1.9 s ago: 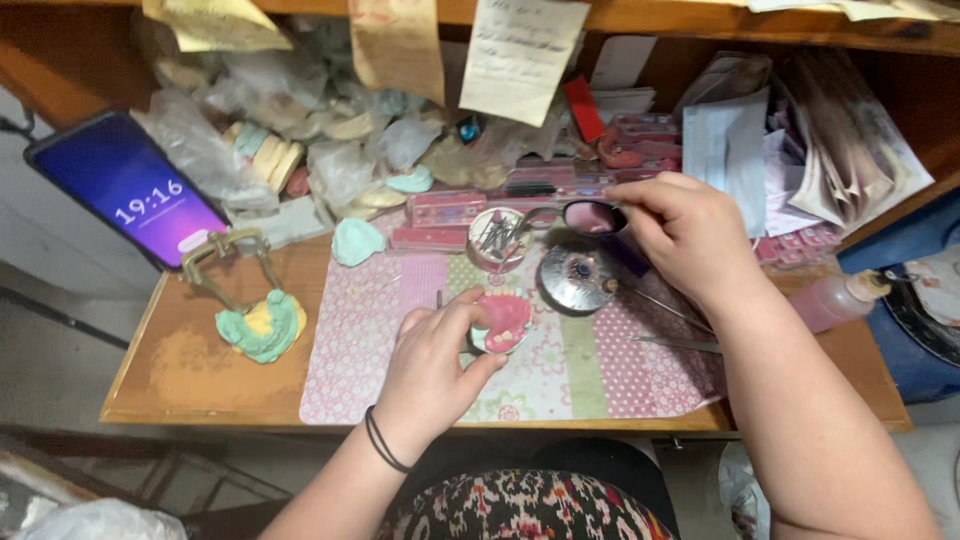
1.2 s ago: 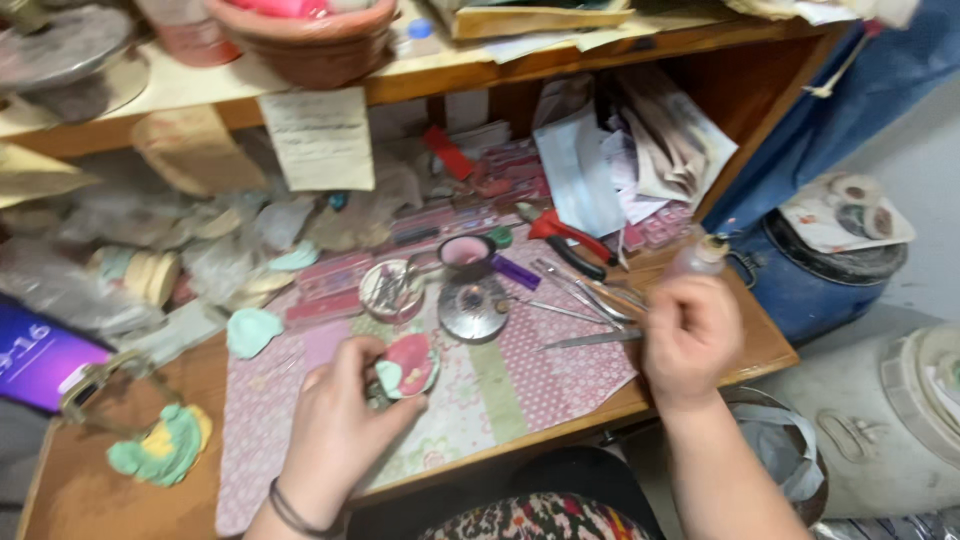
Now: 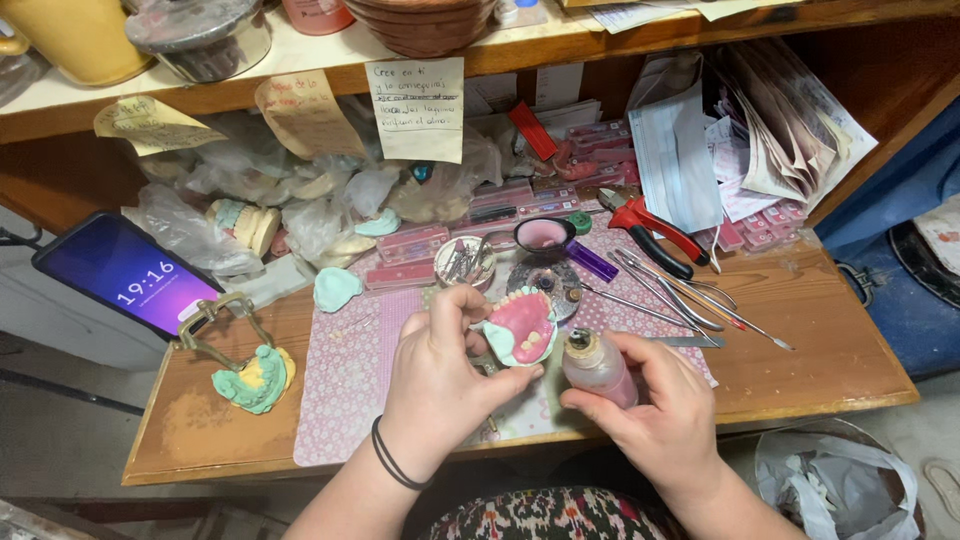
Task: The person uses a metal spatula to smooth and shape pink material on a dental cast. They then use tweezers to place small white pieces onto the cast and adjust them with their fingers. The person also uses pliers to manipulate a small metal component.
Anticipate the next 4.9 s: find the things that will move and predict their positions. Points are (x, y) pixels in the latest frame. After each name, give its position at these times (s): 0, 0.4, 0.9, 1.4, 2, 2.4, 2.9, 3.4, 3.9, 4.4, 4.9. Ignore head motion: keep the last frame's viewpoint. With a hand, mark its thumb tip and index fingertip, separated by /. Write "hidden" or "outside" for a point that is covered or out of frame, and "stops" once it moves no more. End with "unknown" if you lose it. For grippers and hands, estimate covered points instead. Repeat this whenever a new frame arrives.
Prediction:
dental cast with pink wax and teeth: (519, 327) (514, 329) (505, 338) (498, 343) (501, 346) (494, 344) stops
pink plastic torch bottle with brass nozzle: (598, 370) (592, 376) (658, 342) (803, 283) stops
flat metal wax spatula: (682, 342) (682, 342) (682, 342) (682, 342) (625, 335) (577, 340) (537, 345) (535, 351) stops
right hand: (564, 400)/(605, 343) (558, 406)/(598, 349) (640, 365)/(669, 310) (792, 295)/(800, 273) (665, 355)/(648, 335) (596, 351)/(581, 350) (525, 363)/(569, 362) (526, 368)/(561, 372) stops

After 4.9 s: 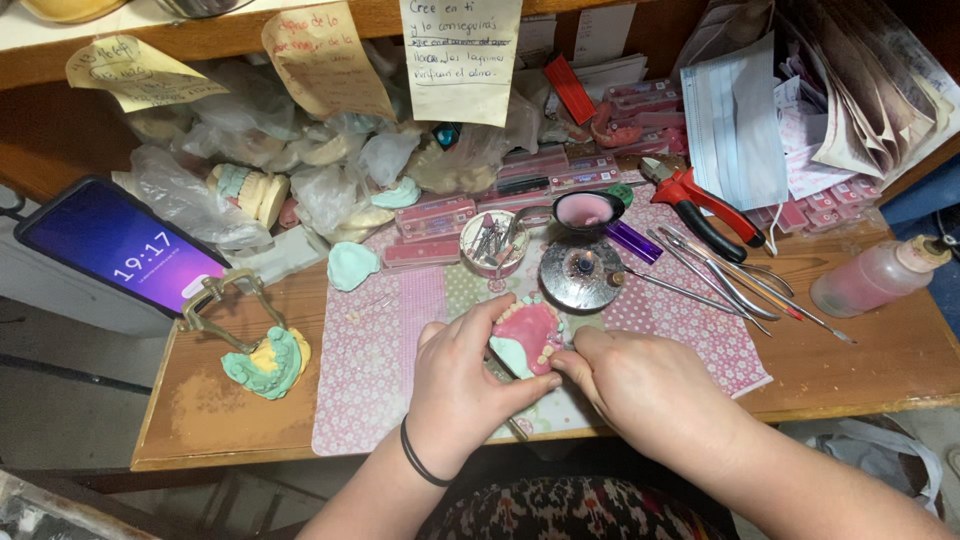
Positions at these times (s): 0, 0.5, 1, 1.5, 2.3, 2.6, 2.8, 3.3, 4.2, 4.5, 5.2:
flat metal wax spatula: (567, 345) (627, 339) (688, 334) (748, 328) (788, 312) (652, 351) (640, 345) (700, 344) stops
silver steel pliers: (715, 272) (715, 272) (715, 272) (715, 272) (715, 272) (715, 272) (715, 272) (677, 248) (686, 224) (750, 255) (689, 307)
left hand: (558, 385)/(512, 305) (559, 385)/(515, 302) (556, 390)/(528, 300) (524, 375)/(519, 304) (521, 375)/(519, 311) (504, 376)/(500, 352) (501, 374)/(500, 348) (496, 371)/(485, 340) (350, 332)/(343, 321) (366, 319)/(368, 304) (384, 364)/(401, 348)
right hand: (557, 362)/(596, 369) (557, 355)/(576, 392) (721, 355)/(760, 393) (782, 346)/(859, 401) (820, 329)/(824, 333) (700, 359)/(672, 335) (673, 349)/(664, 331) (708, 265)/(708, 270) (713, 252)/(713, 234) (762, 224)/(787, 271) (685, 346)/(675, 340)

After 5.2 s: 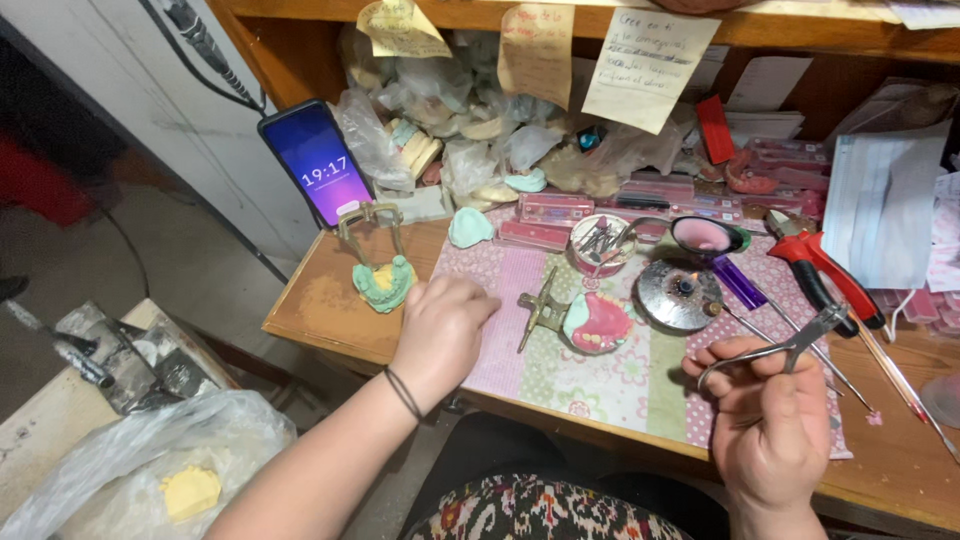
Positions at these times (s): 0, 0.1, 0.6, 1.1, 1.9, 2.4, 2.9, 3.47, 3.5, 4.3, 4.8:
silver steel pliers: (790, 343) (785, 345) (777, 345) (763, 349) (741, 328) (782, 330) (748, 339) (678, 358) (679, 359) (684, 368) (678, 386)
small piece of metal wire: hidden hidden hidden hidden (684, 336) (714, 336) (690, 346) (665, 322) (665, 323) (673, 337) (662, 358)
left hand: (481, 313)/(499, 304) (465, 338)/(498, 326) (508, 367)/(487, 331) (505, 417)/(519, 400) (679, 352)/(684, 354) (625, 282)/(613, 246) (685, 355)/(682, 343) (660, 333)/(655, 330) (661, 333)/(655, 330) (662, 350)/(665, 324) (660, 354)/(659, 347)
right hand: (776, 376)/(767, 369) (770, 375)/(761, 372) (767, 377)/(752, 372) (754, 377)/(742, 372) (685, 352)/(691, 335) (718, 344)/(724, 337) (694, 352)/(695, 336) (684, 384)/(654, 349) (684, 383)/(654, 348) (694, 386)/(655, 373) (685, 394)/(654, 405)

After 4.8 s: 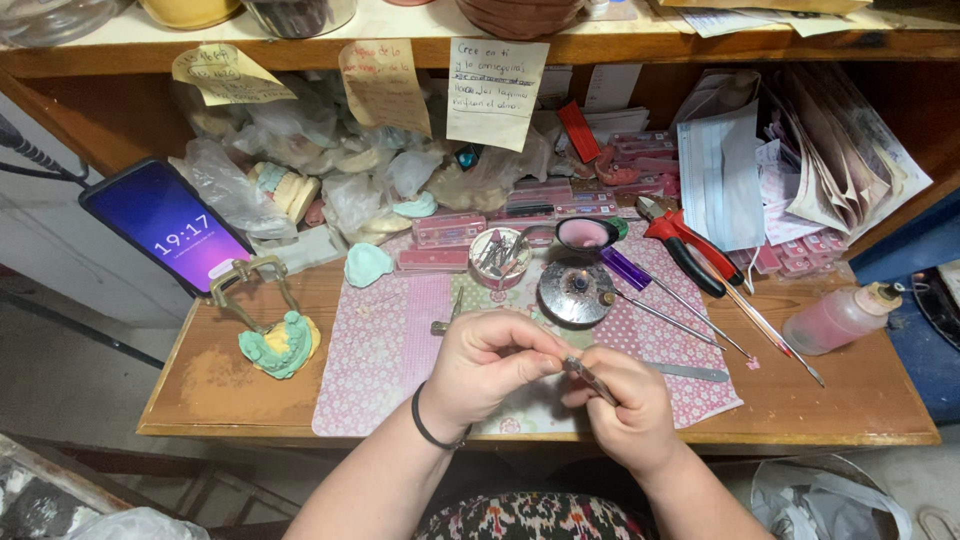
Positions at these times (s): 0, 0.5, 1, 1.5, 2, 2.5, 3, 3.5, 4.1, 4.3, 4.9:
silver steel pliers: (590, 380) (589, 371) (589, 383) (587, 376) (600, 338) (618, 334) (615, 333) (613, 332) (605, 357) (604, 352) (616, 341)
small piece of metal wire: (567, 361) (566, 358) (568, 368) (562, 358) (563, 372) (517, 361) (528, 351) (527, 350) (536, 352) (542, 382) (546, 387)
left hand: (561, 362)/(559, 356) (559, 365)/(560, 358) (562, 373)/(557, 364) (552, 363)/(557, 349) (564, 379)/(558, 378) (512, 365)/(512, 357) (518, 355)/(516, 349) (523, 354)/(518, 348) (529, 354)/(524, 353) (524, 348)/(521, 343) (559, 444)/(545, 401)
right hand: (596, 388)/(571, 406) (594, 364)/(578, 370) (600, 394)/(574, 410) (588, 380)/(560, 383) (568, 375)/(573, 379) (583, 358)/(578, 353) (582, 359)/(578, 350) (582, 360)/(579, 353) (591, 385)/(577, 383) (594, 382)/(575, 374) (601, 373)/(584, 368)

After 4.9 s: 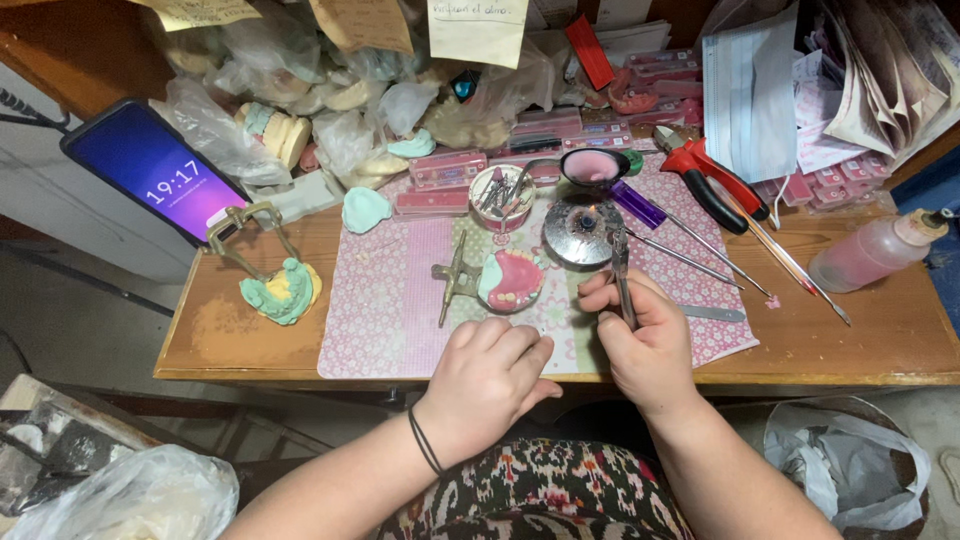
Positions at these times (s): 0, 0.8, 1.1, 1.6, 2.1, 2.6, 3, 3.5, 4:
silver steel pliers: (622, 280) (595, 286) (606, 278) (590, 299) (595, 304) (594, 306) (595, 307) (599, 306) (604, 286)
small piece of metal wire: (545, 329) (549, 335) (565, 314) (568, 262) (573, 281) (573, 285) (575, 287) (571, 279) (566, 266)
left hand: (560, 386)/(546, 344) (549, 344)/(544, 338) (567, 315)/(562, 308) (553, 261)/(553, 261) (561, 276)/(565, 272) (558, 282)/(564, 275) (560, 283)/(567, 276) (557, 281)/(559, 277) (559, 273)/(555, 272)
right hand: (605, 315)/(587, 309) (565, 331)/(555, 318) (570, 315)/(571, 312) (582, 315)/(551, 290) (583, 306)/(565, 297) (583, 307)/(570, 306) (584, 308)/(573, 307) (603, 314)/(568, 311) (632, 296)/(629, 314)

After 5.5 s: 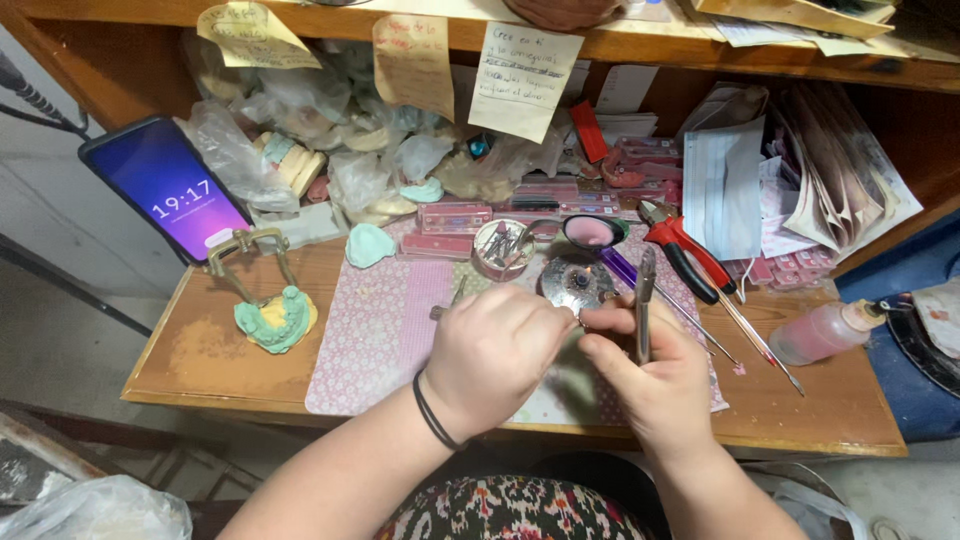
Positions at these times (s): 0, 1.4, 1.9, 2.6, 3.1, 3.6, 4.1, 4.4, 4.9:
silver steel pliers: (643, 306) (616, 359) (622, 376) (620, 402) (651, 320) (677, 337) (637, 350) (598, 351) (594, 353)
small piece of metal wire: (578, 318) (601, 345) (610, 359) (609, 390) (591, 355) (601, 349) (579, 331) (565, 329) (562, 335)
left hand: (573, 319)/(560, 324) (595, 348)/(592, 346) (605, 359)/(601, 357) (609, 384)/(608, 384) (584, 343)/(583, 344) (593, 354)/(592, 343) (575, 332)/(573, 338) (551, 339)/(549, 345) (551, 343)/(542, 345)
right hand: (585, 340)/(590, 318) (606, 358)/(590, 353) (616, 373)/(591, 384) (604, 390)/(597, 405) (603, 362)/(598, 353) (609, 360)/(612, 355) (599, 361)/(598, 342) (629, 381)/(606, 357) (628, 377)/(607, 362)

